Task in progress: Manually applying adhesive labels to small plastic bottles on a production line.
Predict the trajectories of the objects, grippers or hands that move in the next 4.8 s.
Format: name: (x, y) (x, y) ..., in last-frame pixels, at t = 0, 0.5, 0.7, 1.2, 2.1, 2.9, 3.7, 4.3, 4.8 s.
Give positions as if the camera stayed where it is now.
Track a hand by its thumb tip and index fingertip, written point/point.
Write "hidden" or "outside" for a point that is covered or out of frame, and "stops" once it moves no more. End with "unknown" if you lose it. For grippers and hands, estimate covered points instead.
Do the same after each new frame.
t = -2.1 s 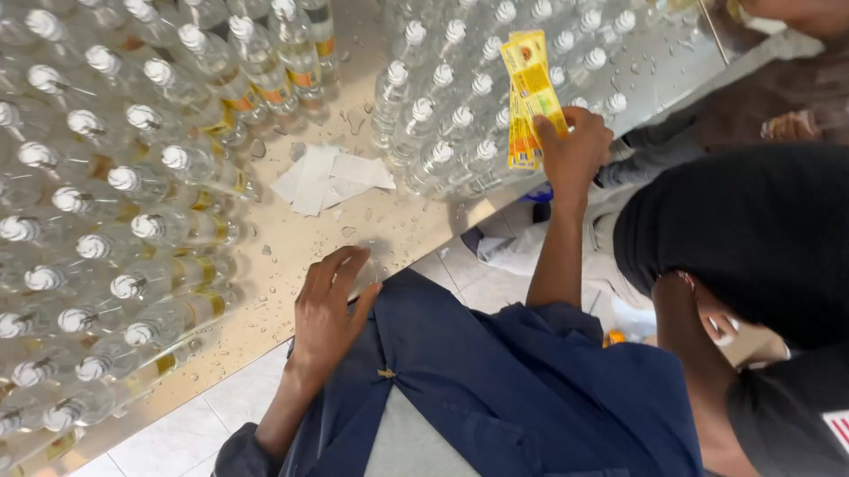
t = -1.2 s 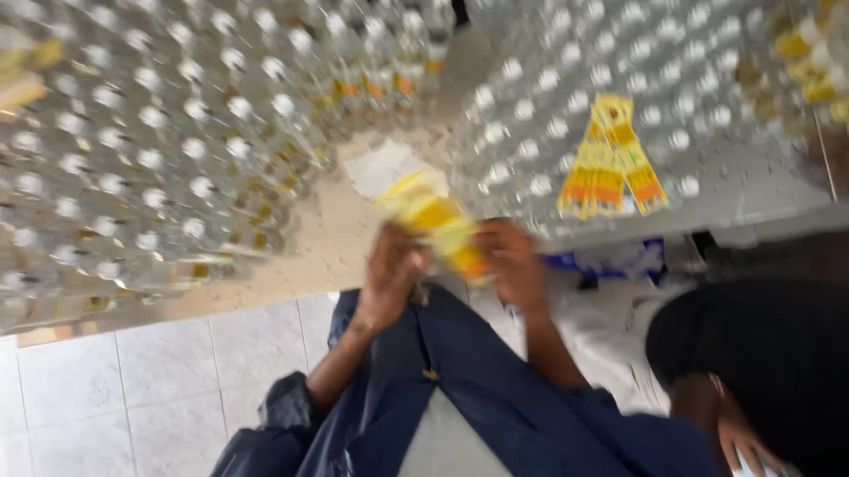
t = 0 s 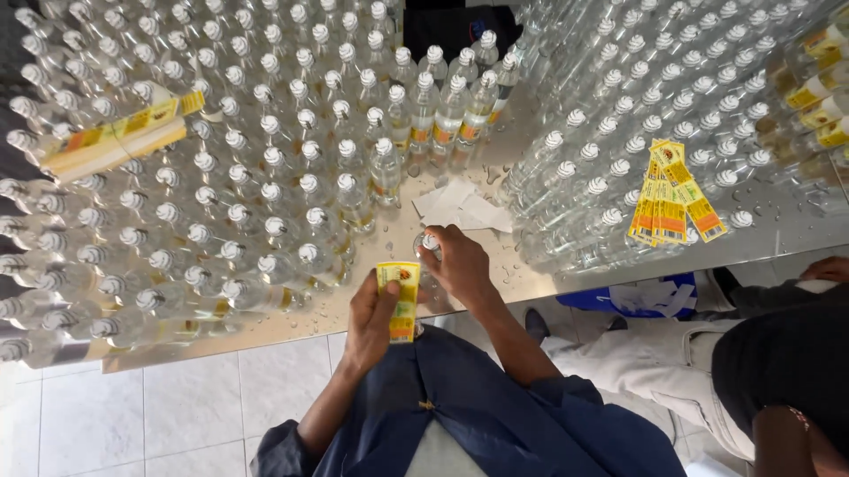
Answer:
yellow adhesive label: (399, 298) (426, 281) (435, 278) (443, 267) (418, 291) (451, 329) (458, 266) (414, 304) (411, 310)
left hand: (392, 282)/(411, 277) (417, 281)/(421, 274) (420, 294)/(424, 293) (436, 336)/(439, 340) (429, 330)/(448, 340) (430, 329)/(447, 339) (415, 330)/(424, 305) (408, 318)/(405, 308) (401, 311)/(400, 307)
right hand: (422, 248)/(428, 233) (429, 270)/(437, 246) (455, 290)/(447, 294) (468, 339)/(469, 343) (460, 336)/(466, 345) (463, 332)/(472, 332) (411, 324)/(414, 326) (410, 312)/(411, 294) (406, 309)/(408, 301)

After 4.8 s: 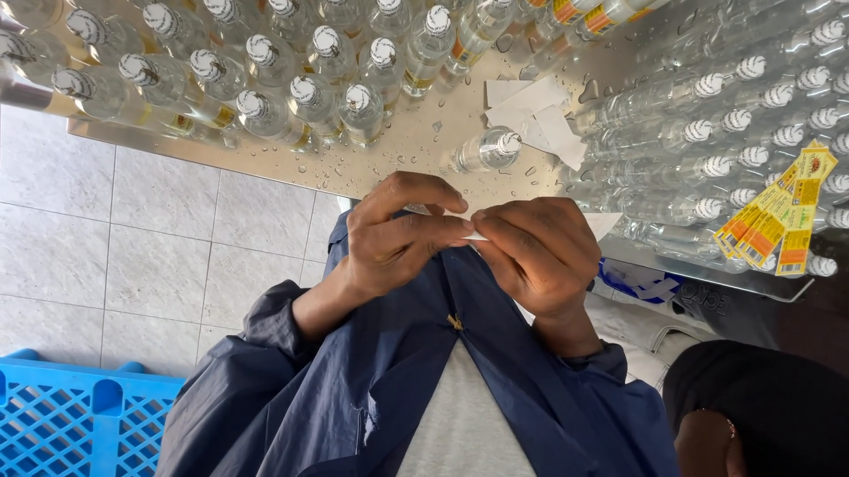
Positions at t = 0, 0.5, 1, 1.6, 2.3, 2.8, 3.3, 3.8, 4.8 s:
yellow adhesive label: (478, 235) (470, 219) (471, 226) (477, 218) (469, 205) (479, 157) (461, 97) (453, 125) (482, 214)
left hand: (465, 231)/(468, 228) (467, 224)/(457, 201) (467, 217)/(473, 205) (467, 214)/(478, 208) (461, 202)/(463, 200) (467, 191)/(464, 185) (489, 198)/(480, 186) (481, 212)/(469, 205) (463, 216)/(443, 192)
right hand: (471, 231)/(475, 221) (473, 218)/(478, 206) (478, 220)/(482, 212) (481, 223)/(481, 214) (481, 197)/(484, 193) (534, 163)/(541, 155) (494, 202)/(492, 194) (487, 197)/(483, 186) (462, 259)/(501, 183)

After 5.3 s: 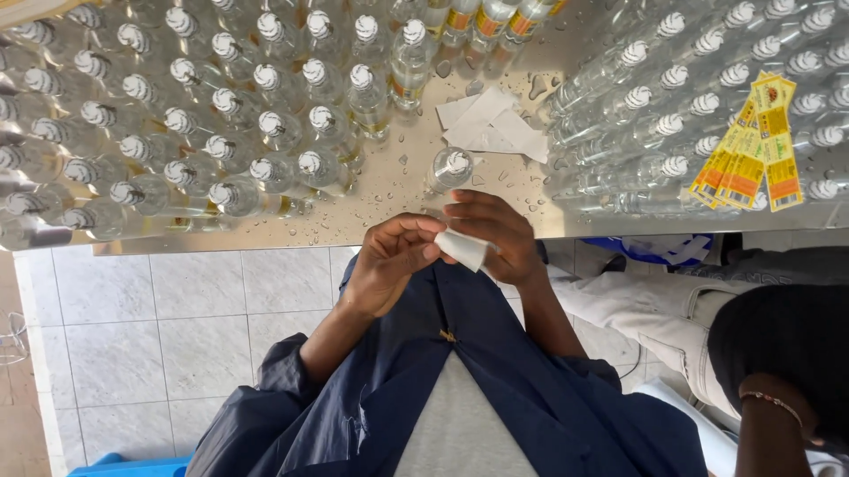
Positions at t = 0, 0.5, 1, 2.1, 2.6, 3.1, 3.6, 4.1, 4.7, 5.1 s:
yellow adhesive label: (462, 248) (488, 336) (515, 279) (494, 254) (492, 251) (491, 252) (484, 254) (459, 248) (479, 225) (499, 242)
clear plastic bottle with white cap: (450, 171) (447, 170) (443, 176) (443, 191) (441, 188) (441, 189) (442, 194) (444, 197) (413, 186) (430, 191)
left hand: (438, 247)/(442, 226) (453, 192)/(440, 132) (455, 196)/(439, 148) (442, 202)/(425, 151) (439, 202)/(421, 150) (438, 202)/(421, 150) (433, 207)/(422, 155) (427, 214)/(417, 160) (427, 220)/(390, 156) (430, 223)/(420, 164)
right hand: (468, 253)/(447, 223) (493, 340)/(471, 326) (515, 284)/(498, 267) (467, 255)/(470, 248) (464, 253)/(469, 247) (463, 253)/(469, 247) (459, 254)/(466, 249) (435, 246)/(471, 232) (489, 238)/(534, 196) (462, 240)/(446, 220)

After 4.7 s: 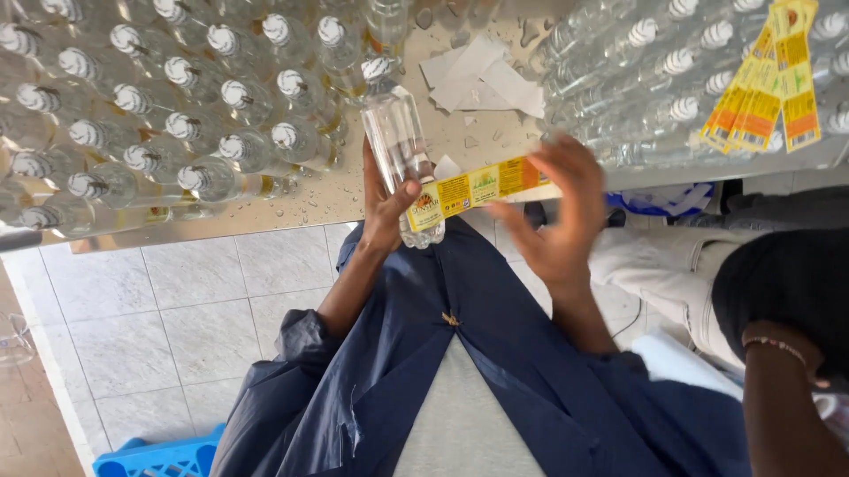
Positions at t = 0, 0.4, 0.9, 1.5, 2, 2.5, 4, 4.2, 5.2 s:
yellow adhesive label: (475, 189) (498, 206) (468, 181) (411, 213) (401, 205) (401, 216) (481, 236) (476, 252) hidden
clear plastic bottle with white cap: (401, 152) (416, 157) (394, 149) (367, 176) (353, 172) (350, 190) (477, 179) (472, 192) (342, 118)
white label backing strip: hidden (462, 187) (481, 132) (499, 79) (464, 59) stops
left hand: (419, 188)/(373, 120) (422, 192)/(406, 128) (383, 156)/(384, 131) (387, 180)/(350, 154) (376, 177)/(343, 150) (362, 186)/(327, 149) (493, 85)/(493, 96) (476, 115)/(493, 120) (353, 87)/(357, 83)
right hand: (487, 203)/(533, 153) (457, 207)/(439, 186) (485, 177)/(492, 167) (527, 78)/(538, 70) (427, 155)/(423, 156) (415, 159)/(413, 162) (516, 210)/(444, 189) (524, 226)/(443, 214) (515, 161)/(508, 160)

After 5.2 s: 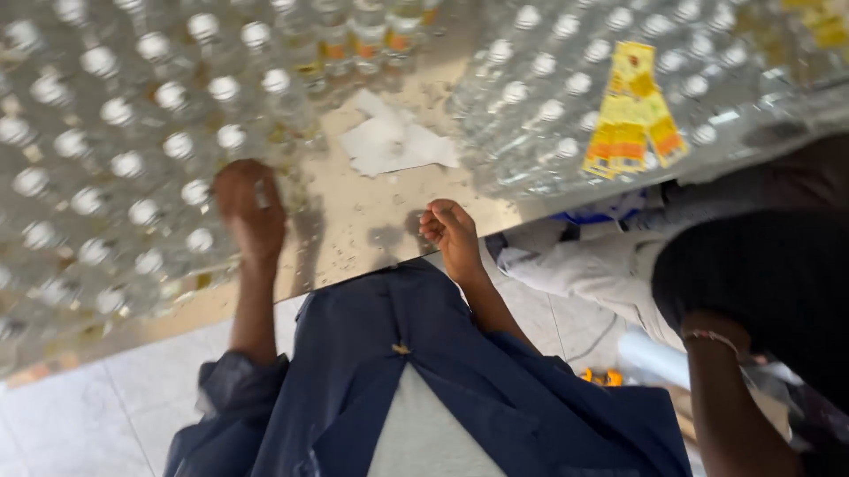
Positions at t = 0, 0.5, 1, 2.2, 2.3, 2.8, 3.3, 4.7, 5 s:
clear plastic bottle with white cap: hidden (557, 150) (423, 236) (352, 235) stops
yellow adhesive label: hidden hidden hidden (446, 191) (452, 191) (419, 245) (343, 285) (308, 328) (298, 317)
small bunch of yellow labels: (624, 122) (624, 122) (624, 122) (439, 215) (441, 211) (621, 104) (600, 130) stops
left hand: (264, 174)/(267, 170) (330, 188)/(342, 188) (429, 241)/(417, 202) (441, 215)/(435, 189) (444, 202)/(435, 194) (415, 246)/(406, 221) (335, 298)/(309, 277) (292, 330)/(276, 329) (298, 320)/(277, 298)
right hand: (437, 208)/(432, 207) (541, 150)/(570, 138) (433, 242)/(427, 218) (458, 213)/(460, 207) (462, 211)/(463, 207) (630, 126)/(667, 124) (365, 284)/(371, 284) (293, 332)/(297, 312) (302, 317)/(303, 311)

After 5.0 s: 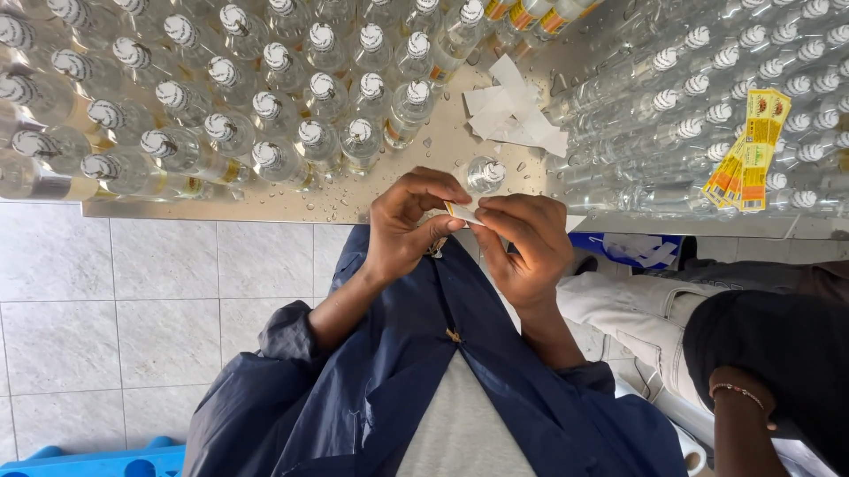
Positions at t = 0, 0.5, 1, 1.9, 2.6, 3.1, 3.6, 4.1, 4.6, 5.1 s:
yellow adhesive label: (467, 216) (469, 215) (472, 214) (490, 190) (477, 183) (464, 153) (428, 159) (473, 225) (467, 207) (468, 233)
left hand: (463, 219)/(453, 193) (462, 213)/(454, 192) (466, 213)/(458, 205) (479, 227)/(479, 229) (465, 243)/(459, 227) (457, 246)/(454, 236) (470, 231)/(467, 226) (477, 242)/(471, 237) (449, 248)/(445, 246) (463, 265)/(458, 266)
right hand: (471, 217)/(477, 211) (464, 221)/(472, 204) (480, 199)/(476, 195) (480, 222)/(491, 209) (464, 239)/(468, 241) (503, 223)/(499, 227) (469, 236)/(479, 225) (488, 241)/(488, 233) (513, 205)/(510, 204) (511, 210)/(509, 203)

